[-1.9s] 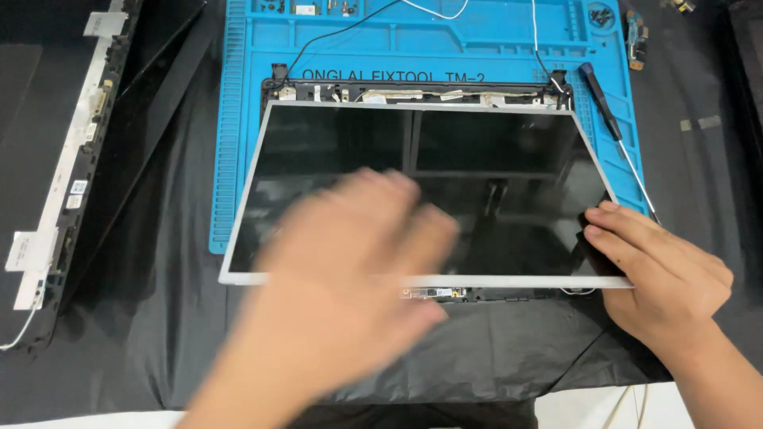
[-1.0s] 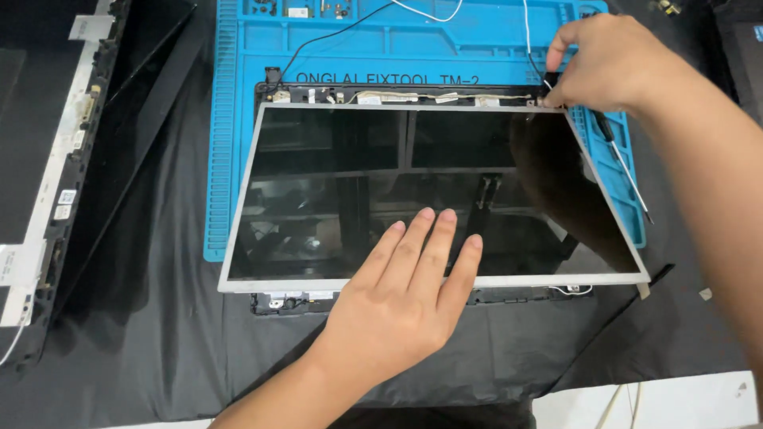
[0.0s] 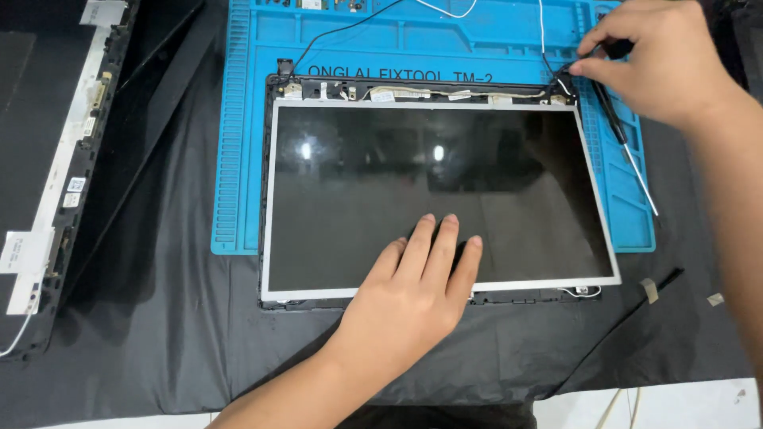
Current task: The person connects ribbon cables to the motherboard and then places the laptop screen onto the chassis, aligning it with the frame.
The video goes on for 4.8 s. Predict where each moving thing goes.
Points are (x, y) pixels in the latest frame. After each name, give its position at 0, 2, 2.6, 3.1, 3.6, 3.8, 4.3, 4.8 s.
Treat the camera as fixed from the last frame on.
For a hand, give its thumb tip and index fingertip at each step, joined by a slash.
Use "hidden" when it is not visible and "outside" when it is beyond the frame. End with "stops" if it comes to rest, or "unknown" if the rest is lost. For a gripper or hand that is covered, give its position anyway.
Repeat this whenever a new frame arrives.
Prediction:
black display cable with taped connector: (613, 50) (599, 145) stops
left hand: (442, 281)/(466, 238) (349, 291)/(340, 255) (327, 273)/(313, 246) (320, 273)/(312, 242) (330, 300)/(316, 252) (333, 302)/(318, 249) (333, 299)/(337, 256) (332, 298)/(332, 258)
right hand: (583, 67)/(593, 54) outside/(663, 421) (580, 253)/(570, 245) (580, 262)/(571, 253) (547, 287)/(544, 257) (540, 296)/(536, 260) (541, 296)/(533, 261) (593, 278)/(585, 247)

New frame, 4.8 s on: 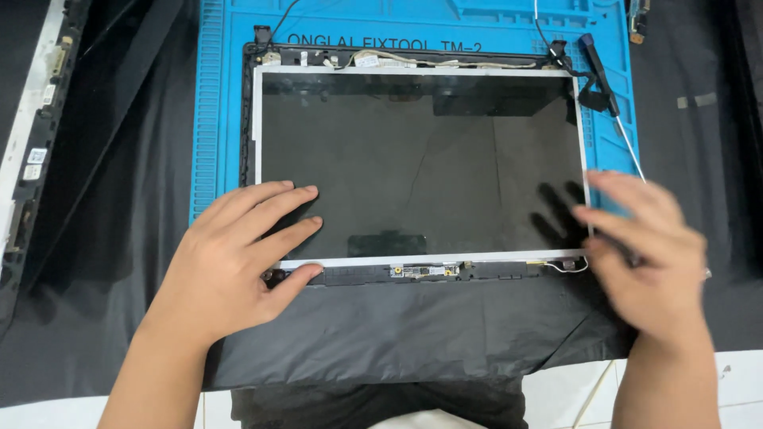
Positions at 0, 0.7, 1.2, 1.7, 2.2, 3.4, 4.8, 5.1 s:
left hand: (314, 266)/(313, 225) (291, 242)/(277, 166) (268, 209)/(262, 164) (240, 197)/(233, 173) (271, 204)/(249, 159) (333, 115)/(304, 50) (342, 118)/(305, 48) (343, 119)/(304, 48)
right hand: (583, 244)/(576, 212) (587, 240)/(590, 198) (577, 229)/(585, 192) (565, 257)/(582, 207) (566, 241)/(560, 207) (339, 55)/(333, 46) (368, 48)/(349, 37) (356, 55)/(348, 45)

